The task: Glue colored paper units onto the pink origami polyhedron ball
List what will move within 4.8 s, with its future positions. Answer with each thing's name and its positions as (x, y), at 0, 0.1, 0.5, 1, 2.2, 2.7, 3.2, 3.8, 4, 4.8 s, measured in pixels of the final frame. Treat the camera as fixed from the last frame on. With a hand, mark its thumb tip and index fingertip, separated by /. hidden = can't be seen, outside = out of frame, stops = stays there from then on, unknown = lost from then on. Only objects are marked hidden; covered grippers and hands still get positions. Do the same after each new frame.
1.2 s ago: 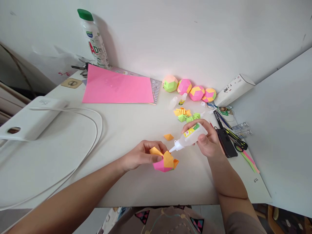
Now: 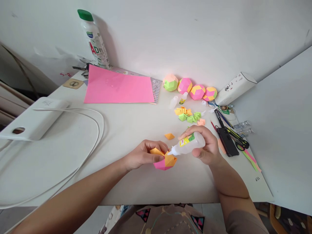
clear glue bottle with yellow-green label: (189, 144) (190, 144) (190, 143) (189, 143) (176, 133) (182, 132) (190, 126) (189, 132) (188, 133) (190, 131)
orange folded paper unit: (169, 136) (169, 136) (169, 136) (169, 136) (169, 136) (174, 139) stops
right hand: (194, 155)/(186, 136) (194, 153)/(186, 136) (194, 153)/(186, 136) (194, 150)/(186, 135) (179, 119)/(177, 127) (186, 123)/(181, 126) (199, 120)/(192, 119) (189, 136)/(187, 126) (188, 137)/(185, 128) (188, 133)/(187, 126)

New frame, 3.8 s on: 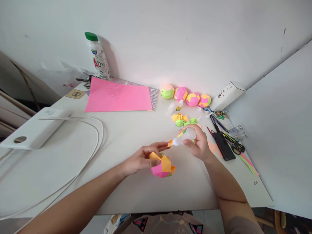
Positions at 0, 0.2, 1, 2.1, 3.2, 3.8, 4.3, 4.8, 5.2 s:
clear glue bottle with yellow-green label: (184, 136) (183, 137) (184, 136) (176, 131) stops
orange folded paper unit: (170, 143) (170, 143) (171, 143) (173, 145) (166, 151) (166, 154) (165, 158) stops
left hand: (161, 163)/(159, 164) (161, 163)/(159, 164) (161, 163)/(160, 165) (156, 164)/(152, 165) (156, 161)/(151, 163) (157, 162)/(152, 162) (158, 162)/(152, 163) (158, 162)/(153, 163) (158, 164)/(156, 162)
right hand: (183, 140)/(182, 131) (182, 141)/(180, 132) (182, 137)/(182, 130) (177, 129)/(177, 131) (166, 147)/(166, 150) (165, 150)/(165, 153) (164, 153)/(165, 156) (163, 156)/(164, 158) (163, 161)/(164, 161)

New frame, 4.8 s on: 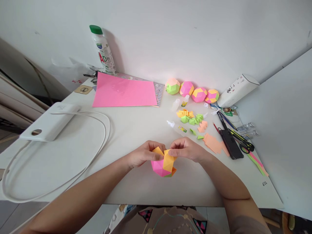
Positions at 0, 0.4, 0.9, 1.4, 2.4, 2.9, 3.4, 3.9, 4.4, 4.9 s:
partly assembled pink and orange origami ball: (163, 162) (163, 163) (167, 147) (167, 136) (163, 136) (162, 134) (160, 131) (162, 132) (160, 132) (153, 126)
clear glue bottle with yellow-green label: (181, 128) (181, 128) (181, 128) (181, 128) (181, 128) (181, 128) (181, 128) (181, 128) (180, 129) (190, 121)
orange folded paper unit: (170, 155) (169, 155) (174, 143) (174, 140) hidden hidden hidden hidden hidden hidden
green folded paper unit: (193, 132) (193, 132) (193, 132) (193, 132) (193, 132) (193, 132) (194, 130) (170, 142) (169, 138) (164, 132)
left hand: (163, 159)/(158, 159) (163, 160)/(161, 158) (160, 138)/(161, 127) (171, 152)/(177, 153) (160, 138)/(165, 139) (156, 137)/(161, 138) (156, 133)/(160, 133) (158, 135)/(163, 133) (156, 134)/(162, 129) (150, 129)/(155, 124)
right hand: (168, 153)/(169, 155) (168, 157)/(170, 158) (172, 144)/(173, 146) (173, 142)/(174, 142) (180, 129)/(180, 128) (196, 131)/(195, 129) (194, 133)/(194, 131) (172, 146)/(171, 149) (179, 135)/(179, 130) (193, 123)/(192, 117)

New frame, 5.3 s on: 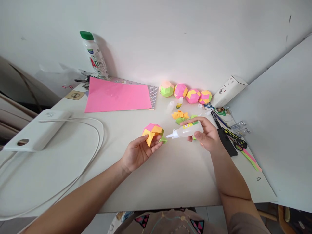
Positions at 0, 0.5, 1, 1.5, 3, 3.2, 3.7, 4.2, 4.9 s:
clear glue bottle with yellow-green label: (187, 131) (183, 137) (183, 137) (183, 137) (183, 130) (183, 129) (181, 130) (187, 124) (176, 130)
right hand: (194, 132)/(189, 124) (184, 146)/(182, 129) (184, 145)/(182, 130) (185, 145)/(184, 129) (191, 119)/(186, 126) (190, 119)/(185, 126) (188, 120)/(184, 128) (192, 121)/(186, 124) (177, 136)/(178, 136)

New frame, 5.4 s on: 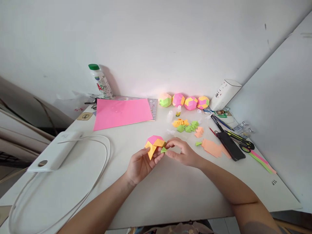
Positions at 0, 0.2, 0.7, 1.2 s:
right hand: (166, 153)/(166, 150) (165, 154)/(166, 151) (164, 157)/(166, 156) (163, 157)/(165, 156)

